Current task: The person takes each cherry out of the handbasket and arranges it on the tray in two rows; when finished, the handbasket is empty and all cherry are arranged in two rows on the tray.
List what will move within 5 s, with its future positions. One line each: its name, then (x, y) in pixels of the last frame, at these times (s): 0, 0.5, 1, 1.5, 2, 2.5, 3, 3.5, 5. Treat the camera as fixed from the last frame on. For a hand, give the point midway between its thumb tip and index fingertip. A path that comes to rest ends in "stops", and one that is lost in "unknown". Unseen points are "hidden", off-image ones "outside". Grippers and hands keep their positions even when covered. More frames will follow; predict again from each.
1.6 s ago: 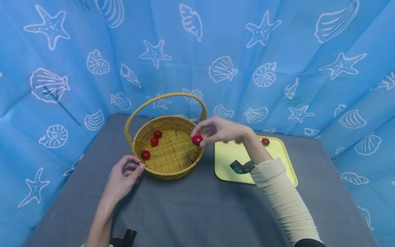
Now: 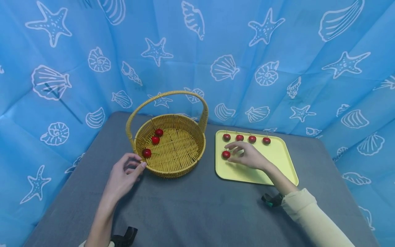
red cherry: (159, 132) (159, 132) (159, 132) (159, 132) (159, 132) (158, 132) (161, 131) (165, 127) (238, 151)
right hand: (231, 155) (221, 146) (195, 136) (171, 126) (164, 125) (162, 131) (162, 133) (166, 128) (241, 154)

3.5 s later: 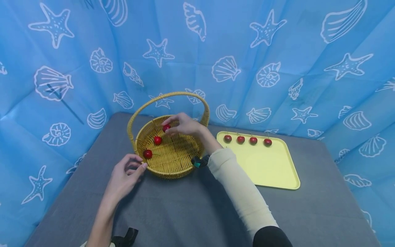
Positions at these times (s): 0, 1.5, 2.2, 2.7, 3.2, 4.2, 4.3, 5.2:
red cherry: (167, 128) (239, 153) (241, 157) stops
right hand: (168, 129) (242, 156) (245, 157) (241, 149) (219, 142) (171, 134) (168, 134) (162, 134)

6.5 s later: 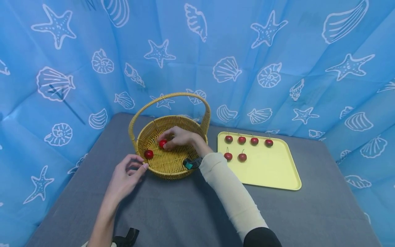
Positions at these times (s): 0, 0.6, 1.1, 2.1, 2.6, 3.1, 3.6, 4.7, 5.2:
red cherry: (163, 144) (172, 136) (205, 136) (255, 152) (255, 156) stops
right hand: (165, 144) (174, 138) (207, 140) (257, 153) (257, 157) (259, 158) (264, 152) (225, 149) (184, 142)

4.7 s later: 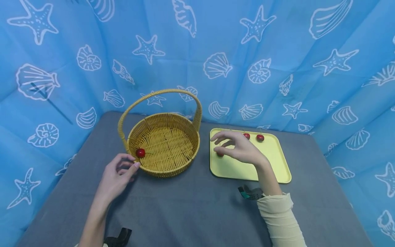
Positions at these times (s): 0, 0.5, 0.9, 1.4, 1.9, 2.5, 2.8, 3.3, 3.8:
red cherry: (141, 153) (141, 153) (141, 153) (141, 153) (141, 153) (141, 150) (148, 140) (172, 135) (220, 126)
right hand: (217, 146) (175, 140) (154, 137) (145, 138) (145, 147) (144, 151) (151, 141) (174, 137) (222, 130)

